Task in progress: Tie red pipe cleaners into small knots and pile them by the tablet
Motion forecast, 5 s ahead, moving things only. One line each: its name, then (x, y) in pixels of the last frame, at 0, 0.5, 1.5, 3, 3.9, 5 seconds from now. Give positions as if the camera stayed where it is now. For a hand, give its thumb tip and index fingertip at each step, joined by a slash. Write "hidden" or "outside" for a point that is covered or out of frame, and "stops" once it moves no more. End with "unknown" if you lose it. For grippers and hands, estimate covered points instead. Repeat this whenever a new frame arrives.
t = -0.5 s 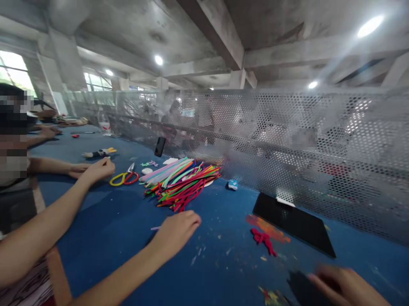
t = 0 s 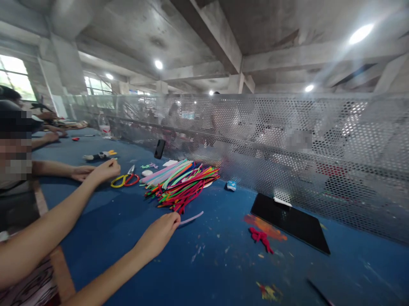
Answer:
lavender pipe cleaner: (190, 219) (211, 223) (255, 230) (255, 244) (262, 236) (260, 230)
left hand: (178, 223)/(180, 228) (246, 239)/(254, 242) (254, 234)/(250, 234) (252, 233)/(252, 230) (254, 250)/(254, 258) (251, 241)/(252, 246)

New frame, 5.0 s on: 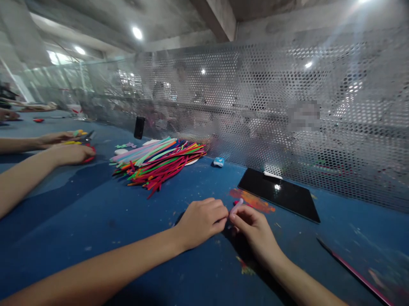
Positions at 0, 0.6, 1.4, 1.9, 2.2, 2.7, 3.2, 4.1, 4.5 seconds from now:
lavender pipe cleaner: (238, 205) (226, 230) (228, 218) (231, 214) (230, 212) (228, 208) (227, 217) (218, 229) (223, 230)
left hand: (227, 218)/(228, 223) (232, 217)/(232, 220) (232, 215)/(232, 216) (232, 216)/(234, 221) (234, 222)/(231, 222) (228, 208)/(227, 213) (229, 219)/(228, 224) (219, 227)/(218, 233) (221, 231)/(218, 234)
right hand: (232, 215)/(231, 218) (235, 230)/(223, 227) (232, 225)/(227, 223) (233, 211)/(235, 215) (233, 211)/(235, 216) (234, 212)/(235, 214) (231, 217)/(231, 215) (239, 241)/(224, 231) (237, 239)/(223, 229)

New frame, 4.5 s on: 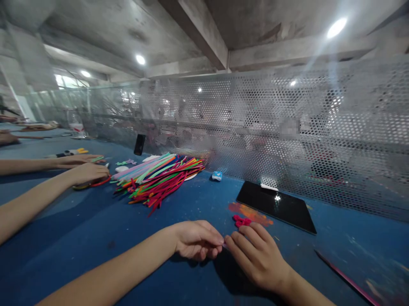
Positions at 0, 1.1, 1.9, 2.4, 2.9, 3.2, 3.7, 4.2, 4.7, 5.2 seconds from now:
lavender pipe cleaner: (224, 245) (232, 243) (227, 229) (224, 230) (220, 295) (223, 288) (225, 282) (227, 281) (227, 281) (226, 271)
slim pink craft knife: (346, 278) (346, 278) (346, 278) (346, 278) (281, 289) (242, 296) (247, 270) (249, 274) (250, 278) (273, 252)
left hand: (223, 246)/(220, 249) (230, 237)/(230, 239) (233, 233)/(229, 232) (225, 224)/(220, 224) (222, 293)/(226, 288) (224, 291)/(228, 289) (225, 290)/(229, 279) (225, 288)/(228, 275) (225, 287)/(227, 274) (227, 279)/(228, 265)
right hand: (238, 253)/(225, 243) (234, 242)/(235, 249) (230, 234)/(229, 251) (288, 251)/(282, 235) unknown

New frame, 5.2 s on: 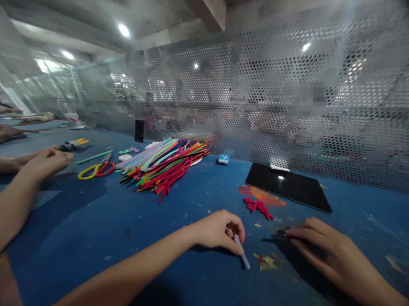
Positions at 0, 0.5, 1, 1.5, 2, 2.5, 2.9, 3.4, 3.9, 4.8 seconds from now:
lavender pipe cleaner: (242, 252) (229, 213) (233, 220) (242, 216) (235, 209) (241, 209) stops
slim pink craft knife: (291, 233) (329, 239) stops
left hand: (243, 259)/(242, 247) (239, 236)/(237, 216) (239, 237)/(238, 214) (239, 217)/(244, 213) (236, 200)/(231, 198) (241, 208)/(240, 211) (241, 212)/(242, 215) (240, 209)/(239, 212) (243, 215)/(238, 219) (238, 213)/(238, 216)
right hand: (292, 250)/(280, 244) (235, 233)/(232, 226) (233, 221)/(234, 226) (243, 207)/(243, 216) (240, 209)/(239, 215) (243, 210)/(244, 220) (242, 213)/(245, 221) (241, 215)/(239, 216) (247, 222)/(241, 222) (242, 212)/(244, 220)

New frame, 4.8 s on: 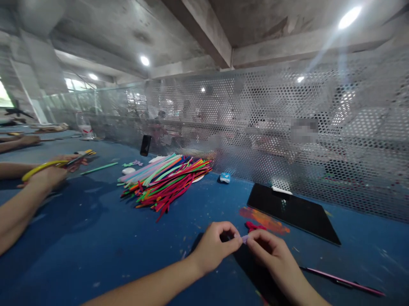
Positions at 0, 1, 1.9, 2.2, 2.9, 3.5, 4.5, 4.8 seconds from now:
lavender pipe cleaner: (245, 239) (245, 237) (241, 234) (245, 244) (248, 291) (248, 285) stops
slim pink craft knife: (341, 281) (341, 281) (341, 281) (340, 286) outside (287, 305) outside outside
left hand: (242, 239)/(242, 243) (247, 236)/(245, 241) (243, 236)/(238, 237) (248, 251)/(248, 241) (253, 299)/(254, 288) (251, 287)/(249, 279) stops
right hand: (247, 239)/(248, 249) (252, 233)/(253, 244) (281, 260)/(269, 248) (365, 303)/(351, 282) outside outside outside outside

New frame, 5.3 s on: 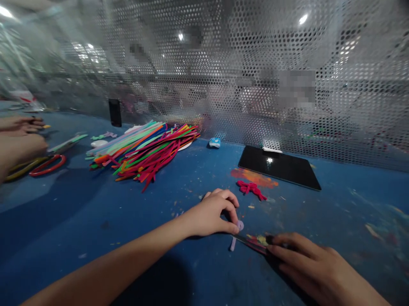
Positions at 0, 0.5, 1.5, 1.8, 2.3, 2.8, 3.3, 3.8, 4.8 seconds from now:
lavender pipe cleaner: (236, 234) (237, 232) (236, 232) (238, 234) (237, 234) (237, 234) (238, 236) (238, 235) (232, 200)
slim pink craft knife: (262, 248) (257, 240) (254, 242) (255, 244) (255, 246) (253, 244) (257, 247) (253, 243) (279, 200)
left hand: (240, 233)/(237, 228) (241, 229)/(237, 227) (240, 231)/(238, 228) (240, 231)/(238, 227) (240, 231)/(238, 227) (240, 232)/(239, 228) (242, 233)/(239, 227) (242, 232)/(239, 228) (232, 195)/(232, 193)
right hand: (288, 266)/(267, 255) (286, 261)/(258, 247) (289, 268)/(260, 250) (293, 268)/(263, 253) (290, 280)/(262, 257) (297, 272)/(263, 257) (299, 269)/(262, 256) (286, 274)/(259, 253) (294, 222)/(283, 204)

